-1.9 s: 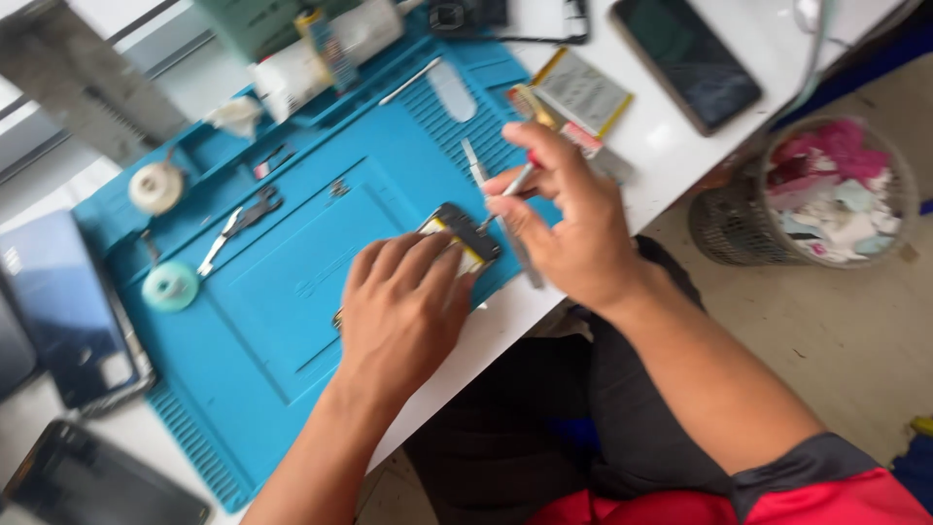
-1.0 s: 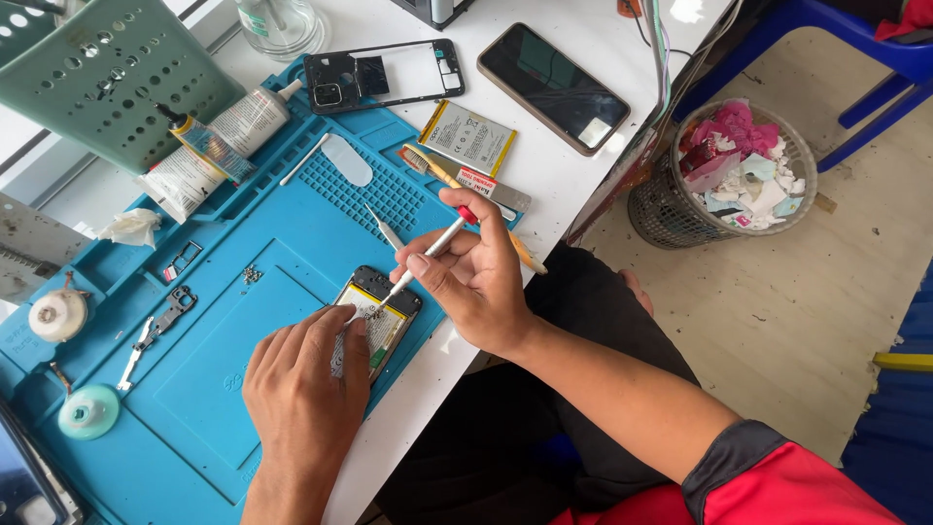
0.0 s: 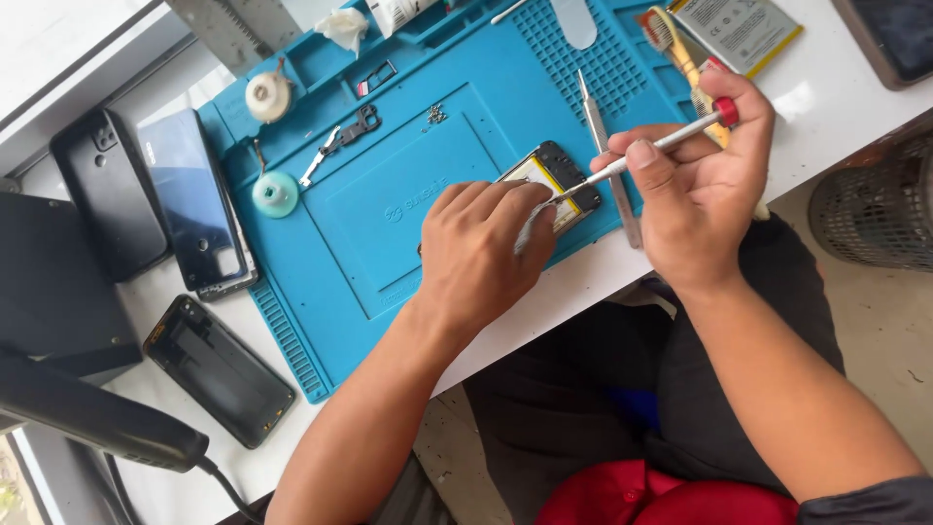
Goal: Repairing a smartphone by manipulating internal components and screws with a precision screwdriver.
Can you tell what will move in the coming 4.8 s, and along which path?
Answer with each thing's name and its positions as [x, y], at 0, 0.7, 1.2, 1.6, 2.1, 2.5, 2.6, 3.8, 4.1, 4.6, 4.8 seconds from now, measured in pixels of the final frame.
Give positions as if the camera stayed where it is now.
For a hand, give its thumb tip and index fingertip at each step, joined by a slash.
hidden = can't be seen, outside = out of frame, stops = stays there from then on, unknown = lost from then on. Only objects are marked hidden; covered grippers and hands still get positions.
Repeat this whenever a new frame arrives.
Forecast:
silver precision screwdriver with red cap: [646, 152] [645, 153] [643, 154] [648, 152] [648, 154] [673, 148] [674, 148] [604, 120] [580, 108] stops
left hand: [550, 207]/[545, 195] [563, 211]/[551, 202] [550, 208]/[552, 206] [548, 204]/[546, 197] [548, 203]/[545, 203] [551, 208]/[549, 180] [554, 209]/[549, 177] [575, 246]/[566, 187] [574, 232]/[549, 214] [558, 208]/[551, 207] [543, 203]/[543, 200]
right hand: [634, 145]/[698, 82] [632, 144]/[694, 84] [632, 148]/[689, 88] [643, 140]/[702, 80] [636, 147]/[699, 88] [664, 136]/[743, 98] [672, 135]/[759, 98] [585, 114]/[617, 42] [563, 113]/[571, 32] [572, 112]/[583, 27] [575, 123]/[583, 26]

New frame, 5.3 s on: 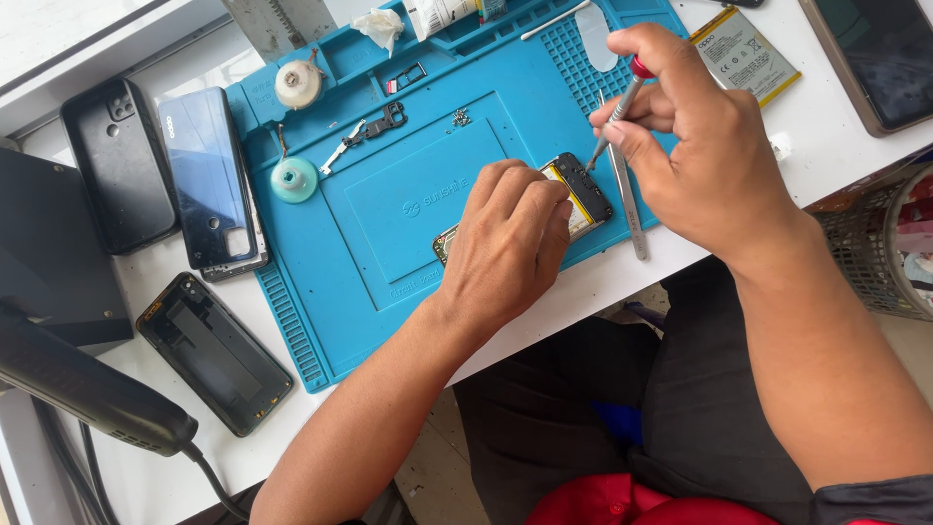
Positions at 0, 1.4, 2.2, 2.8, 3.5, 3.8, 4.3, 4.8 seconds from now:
silver precision screwdriver with red cap: [617, 114] [632, 115] [625, 114] [622, 124] [625, 125] [631, 126] [618, 126] [615, 124]
left hand: [566, 201]/[562, 201] [582, 210]/[595, 200] [652, 379]/[650, 358] [595, 263]/[591, 235] [594, 266]/[588, 217] stops
right hand: [615, 128]/[616, 51] [620, 129]/[627, 40] [599, 135]/[620, 47] [598, 135]/[623, 61] [613, 142]/[621, 68] [602, 139]/[636, 77] [601, 130]/[617, 67] [601, 133]/[615, 62]

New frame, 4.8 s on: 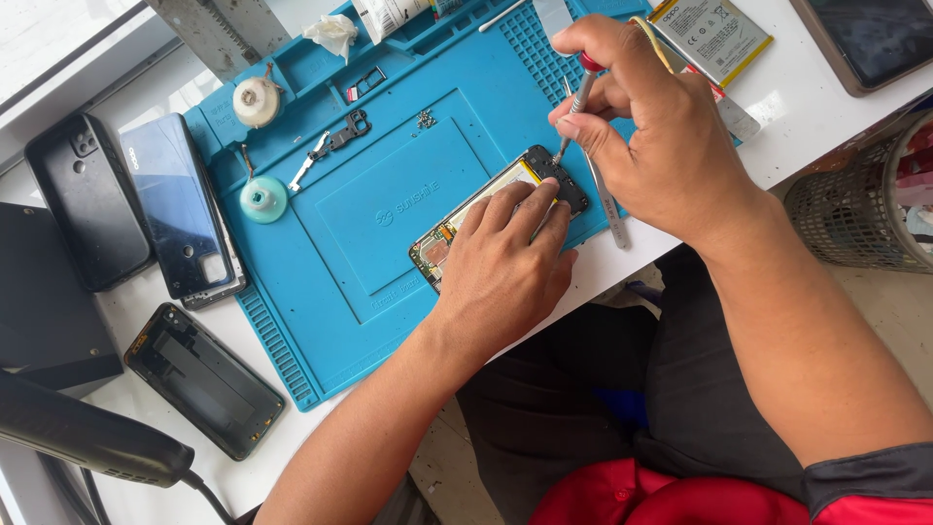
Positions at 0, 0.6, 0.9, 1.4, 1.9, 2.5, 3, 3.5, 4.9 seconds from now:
silver precision screwdriver with red cap: [574, 109] [613, 116] [642, 148] [643, 163] [638, 168] [639, 170] [638, 169] [639, 168] [637, 152]
left hand: [574, 256]/[562, 210] [570, 246]/[557, 207] [544, 204]/[531, 199] [543, 200]/[530, 196] [544, 198]/[529, 198] [520, 214]/[514, 212] [523, 206]/[531, 204] [524, 214]/[532, 207] [556, 232]/[543, 204]
right hand: [563, 119]/[565, 45] [585, 127]/[632, 44] [619, 160]/[689, 104] [620, 168]/[695, 134] [615, 176]/[685, 141] [618, 179]/[685, 135] [627, 173]/[691, 116] [625, 174]/[688, 118] [617, 154]/[685, 113]

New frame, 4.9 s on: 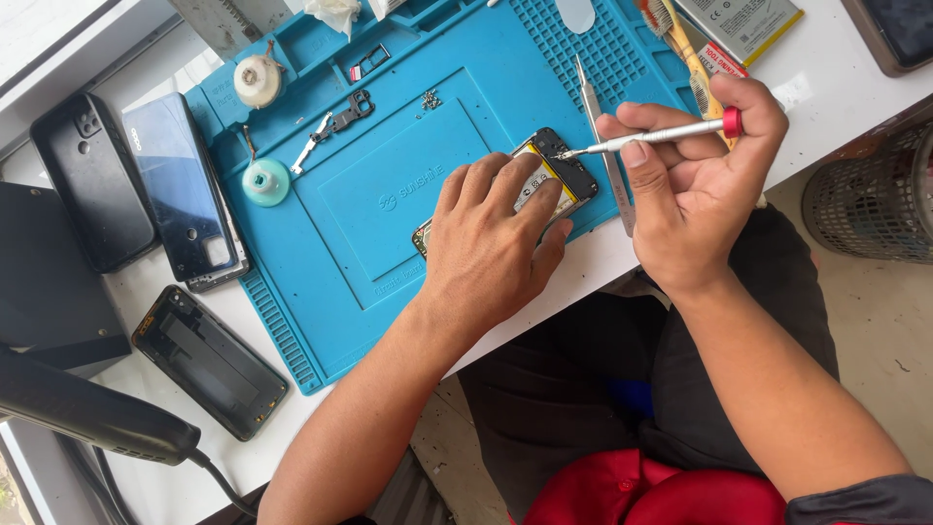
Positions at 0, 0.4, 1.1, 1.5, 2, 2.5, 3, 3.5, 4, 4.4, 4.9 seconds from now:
silver precision screwdriver with red cap: [652, 137] [644, 136] [565, 98] [565, 74] [564, 80] [557, 89] stops
right hand: [630, 139]/[705, 95] [621, 138]/[692, 91] [541, 115]/[549, 33] [561, 81]/outside [559, 88]/[538, 3] [541, 106]/[526, 29] [541, 112]/[526, 32] [542, 121]/[530, 35] [541, 115]/[532, 27] [552, 120]/[526, 35] [550, 116]/[526, 24]

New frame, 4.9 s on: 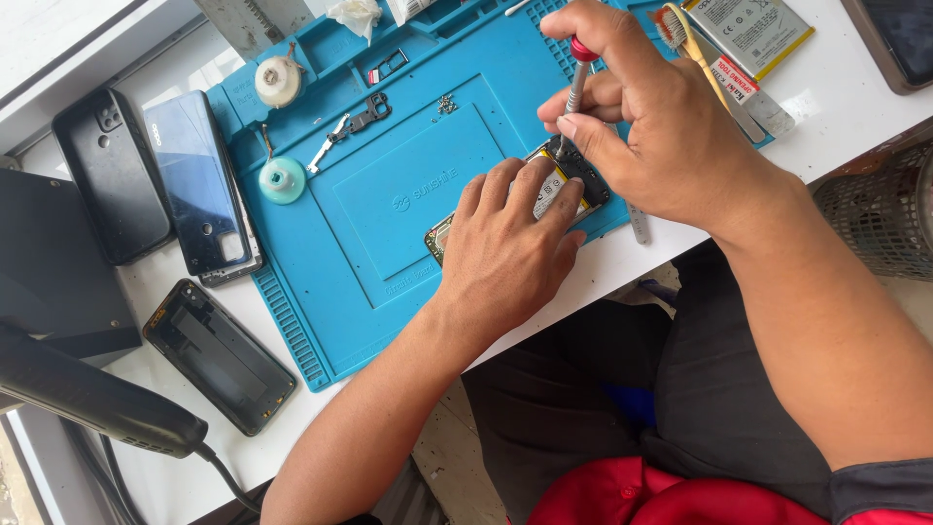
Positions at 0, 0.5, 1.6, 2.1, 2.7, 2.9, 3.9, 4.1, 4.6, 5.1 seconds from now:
silver precision screwdriver with red cap: [573, 98] [573, 103] [698, 135] [704, 141] [707, 144] [705, 146] stops
small black plastic motherboard cover bracket: [367, 114] [367, 114] [367, 114] [367, 114] [375, 122] [381, 130] [424, 148] [421, 140] [424, 166] [439, 193]
left hand: [576, 235]/[575, 184] [576, 236]/[574, 184] [580, 210]/[537, 165] [359, 137]/[346, 119] [375, 134]/[359, 126] [384, 136]/[368, 133] [426, 134]/[398, 158] [405, 131]/[407, 140] [424, 150]/[427, 151] [456, 176]/[458, 178]
right hand: [568, 120]/[549, 29] [549, 128]/[556, 38] [670, 131]/[762, 70] [681, 141]/[762, 79] [685, 141]/[762, 85] [684, 141]/[761, 86] [679, 142]/[757, 92] stops

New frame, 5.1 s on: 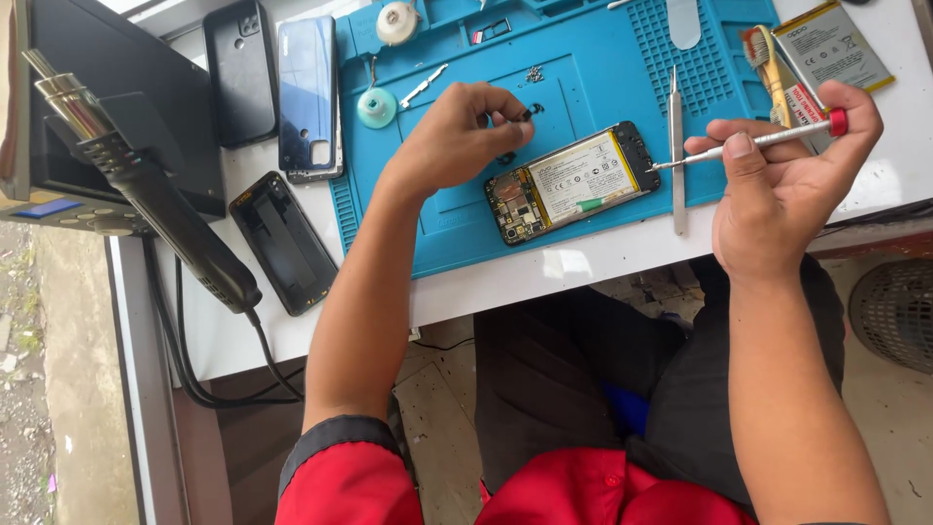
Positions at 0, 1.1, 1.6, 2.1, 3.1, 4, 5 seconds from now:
silver precision screwdriver with red cap: [751, 143] [728, 155] stops
small black plastic motherboard cover bracket: [516, 128] [494, 210] [492, 209] [493, 206] stops
left hand: [530, 127]/[529, 132] [506, 208]/[496, 181] [501, 205]/[495, 182] [503, 201]/[494, 181] [510, 205]/[497, 186] [514, 208]/[498, 187] [515, 233]/[496, 186]
right hand: [737, 130]/[811, 99] [740, 139]/[738, 136] [742, 142]/[738, 135] [739, 143]/[737, 140] stops

